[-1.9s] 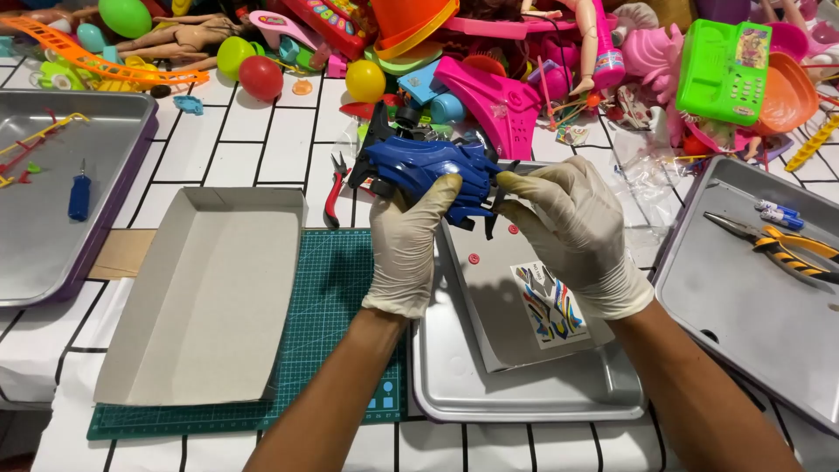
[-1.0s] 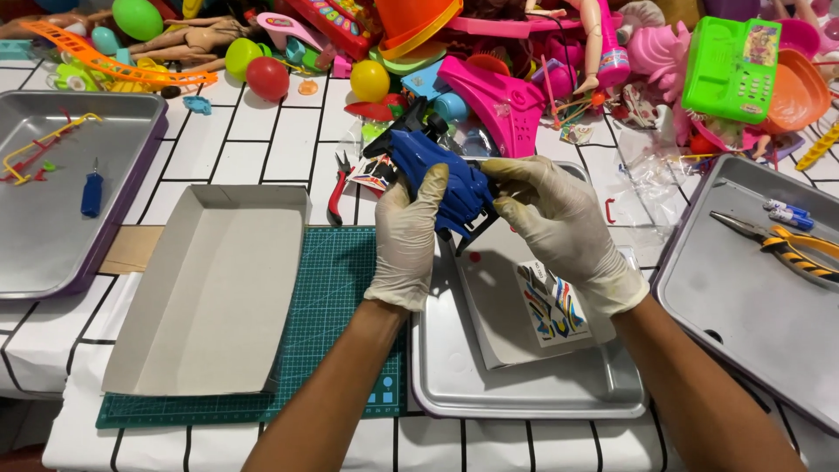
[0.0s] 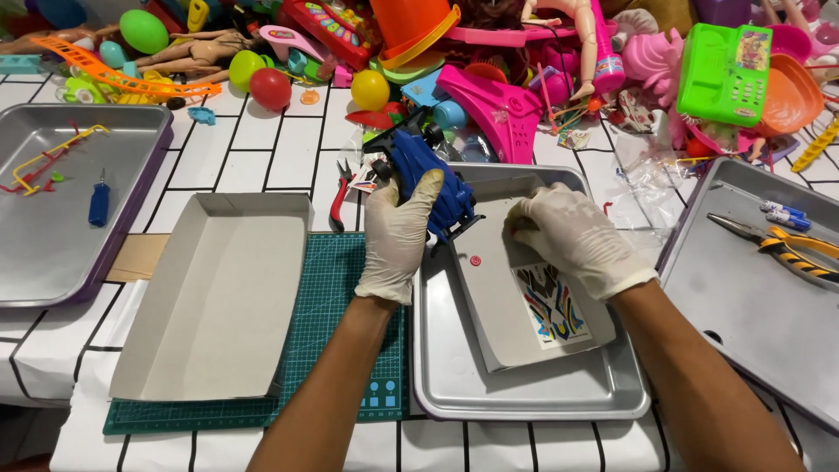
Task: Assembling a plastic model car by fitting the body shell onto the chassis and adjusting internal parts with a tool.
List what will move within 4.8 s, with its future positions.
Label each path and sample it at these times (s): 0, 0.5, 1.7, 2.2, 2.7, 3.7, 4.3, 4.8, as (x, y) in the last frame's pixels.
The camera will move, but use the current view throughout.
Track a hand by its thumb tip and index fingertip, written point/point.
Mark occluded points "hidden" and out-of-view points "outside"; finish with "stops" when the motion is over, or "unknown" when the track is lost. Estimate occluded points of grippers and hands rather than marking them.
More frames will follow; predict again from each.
blue car body shell: (430, 181) (433, 189) (426, 181) (428, 185) (438, 183) (451, 177) (442, 177) (458, 192)
black model car chassis: (419, 177) (425, 185) (414, 177) (419, 180) (427, 181) (436, 184) (431, 181) (448, 188)
left hand: (458, 172)/(435, 165) (447, 176)/(435, 176) (420, 170)/(418, 189) (415, 172)/(415, 180) (421, 165)/(424, 165) (438, 171)/(423, 165) (424, 176)/(411, 164) (413, 172)/(418, 179)
right hand: (518, 234)/(510, 220) (517, 238)/(522, 224) (485, 228)/(476, 211) (495, 225)/(492, 203) (508, 200)/(505, 187) (513, 190)/(508, 184) (518, 191)/(519, 190) (537, 215)/(528, 209)

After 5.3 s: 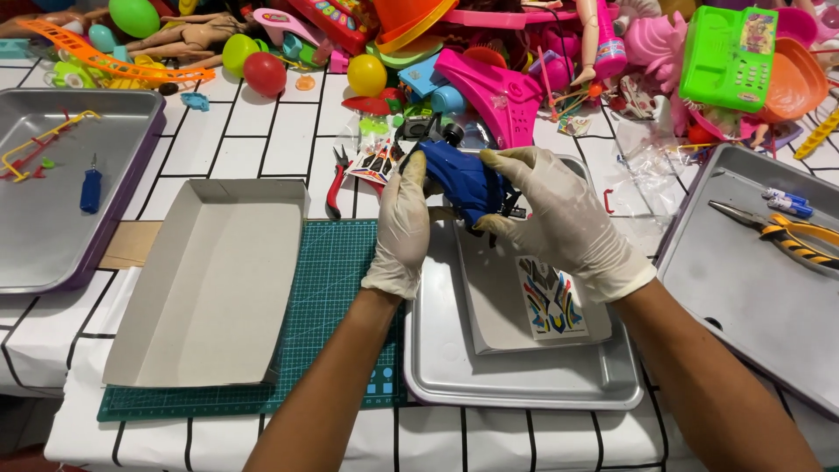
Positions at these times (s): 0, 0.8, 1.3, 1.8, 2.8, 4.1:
blue car body shell: (464, 181) (529, 251) (536, 246) (524, 309) stops
black model car chassis: (444, 173) (423, 168) (423, 173) (425, 183) (421, 186) (433, 188)
left hand: (414, 163)/(425, 151) (371, 144)/(386, 148) (378, 173)/(367, 148) (377, 143)/(384, 142) (413, 148)/(404, 150) (423, 165)/(417, 154)
right hand: (483, 224)/(485, 151) (520, 223)/(529, 191) (520, 255)/(517, 209) (535, 220)/(524, 211) (491, 210)/(488, 196) (492, 136)/(481, 118)

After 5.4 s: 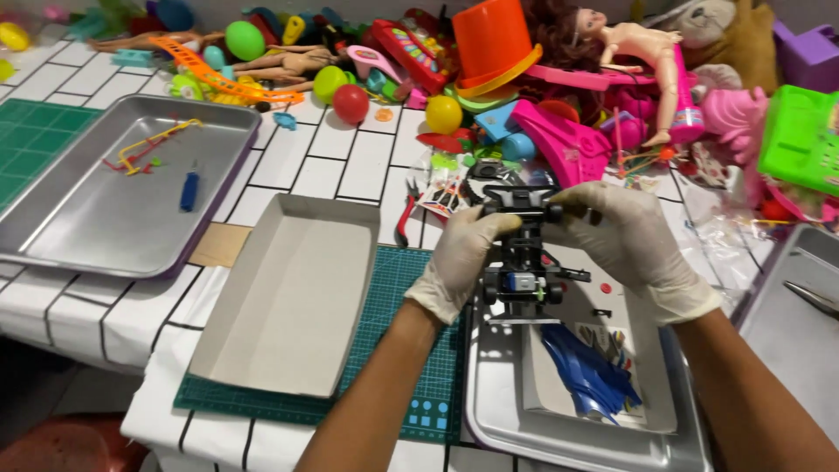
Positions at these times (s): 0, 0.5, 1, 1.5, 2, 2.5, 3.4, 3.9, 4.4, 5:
black model car chassis: (522, 249) (538, 253) (543, 250) (541, 246) (540, 248) (536, 247) (532, 248) (526, 246) (532, 252) (504, 234)
left hand: (534, 223)/(533, 216) (554, 234)/(542, 204) (552, 238)/(543, 213) (557, 235)/(555, 209) (557, 229)/(554, 211) (551, 224)/(548, 207) (526, 234)/(532, 208) (530, 224)/(533, 206) (532, 229)/(535, 213) (506, 206)/(503, 183)
right hand: (552, 220)/(551, 199) (552, 213)/(557, 197) (555, 212)/(554, 206) (552, 208)/(552, 213) (552, 210)/(555, 216) (555, 207)/(557, 220) (547, 216)/(549, 219) (553, 215)/(558, 214) (548, 223)/(553, 208) (588, 251)/(586, 241)

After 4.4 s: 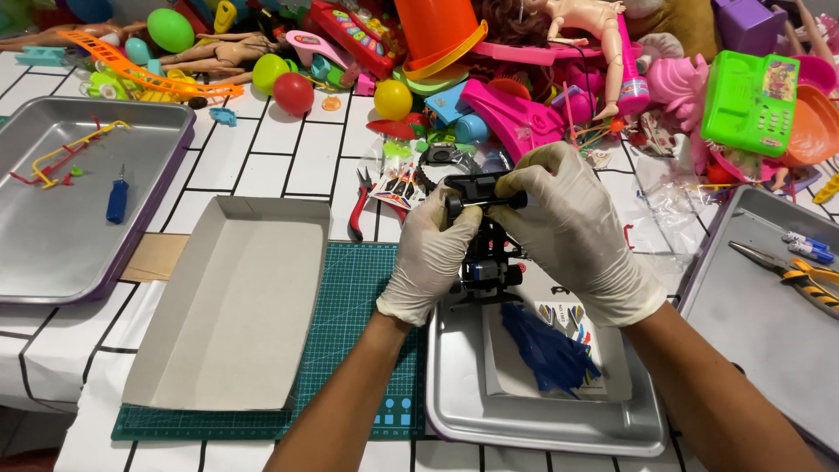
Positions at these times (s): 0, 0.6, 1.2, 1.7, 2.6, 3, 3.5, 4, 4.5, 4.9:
black model car chassis: (484, 236) (455, 219) (456, 221) (464, 236) (469, 240) (473, 244) stops
long black plastic cover piece: hidden (533, 252) (532, 237) (533, 188) (520, 197) (516, 204) hidden hidden hidden (521, 191)
left hand: (483, 211)/(485, 195) (454, 190)/(450, 166) (456, 195)/(449, 173) (457, 208)/(452, 189) (460, 209)/(460, 192) (471, 212)/(472, 206) (471, 213)/(470, 207) (490, 208)/(488, 198) (473, 213)/(472, 209) (471, 213)/(470, 206)
right hand: (499, 204)/(500, 189) (542, 229)/(540, 220) (529, 254)/(529, 236) (537, 202)/(525, 167) (531, 190)/(517, 186) (517, 209)/(509, 202) (511, 213)/(498, 209) (508, 204)/(497, 198) (510, 216)/(501, 205) (503, 217)/(509, 171)

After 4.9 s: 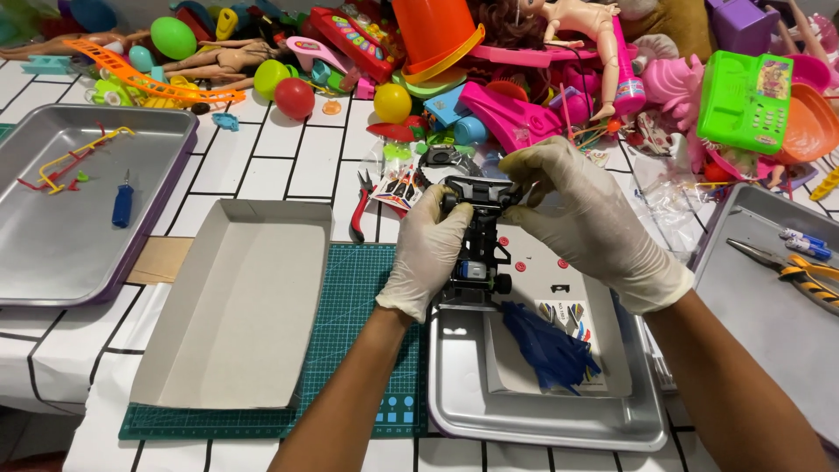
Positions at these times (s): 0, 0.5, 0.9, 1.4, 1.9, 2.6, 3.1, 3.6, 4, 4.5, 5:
long black plastic cover piece: (519, 191) (514, 189) (513, 192) (499, 196) (502, 199) (505, 199) (496, 195) (500, 192) (498, 198) (500, 200) (498, 205)
left hand: (470, 213)/(469, 207) (462, 198)/(463, 201) (464, 206)/(469, 198) (463, 206)/(473, 201) (461, 203)/(463, 187) (465, 201)/(465, 187) (464, 201)/(462, 188) (458, 203)/(456, 187) (460, 198)/(459, 186) (462, 196)/(456, 183) (471, 197)/(483, 200)
right hand: (502, 217)/(507, 171) (501, 212)/(503, 155) (507, 212)/(505, 166) (498, 210)/(493, 171) (508, 204)/(494, 172) (519, 196)/(516, 179) (498, 201)/(492, 179) (498, 203)/(490, 175) (486, 205)/(483, 181) (484, 208)/(485, 188) (483, 210)/(482, 193)

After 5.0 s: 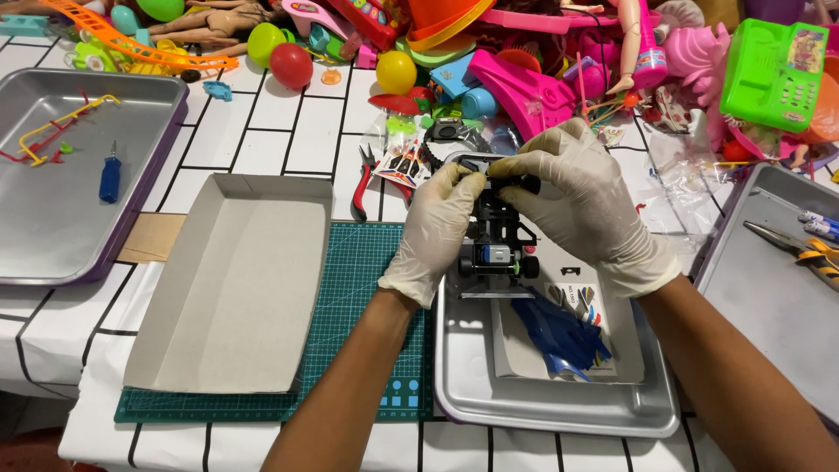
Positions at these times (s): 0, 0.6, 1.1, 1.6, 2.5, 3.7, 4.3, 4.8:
long black plastic cover piece: (511, 182) (495, 187) stops
left hand: (482, 173)/(495, 176) (473, 181)/(469, 197) (475, 174)/(472, 186) (468, 170)/(477, 179) (455, 169)/(450, 154) (479, 177)/(478, 186) (478, 179)/(475, 190) (474, 175)/(466, 193)

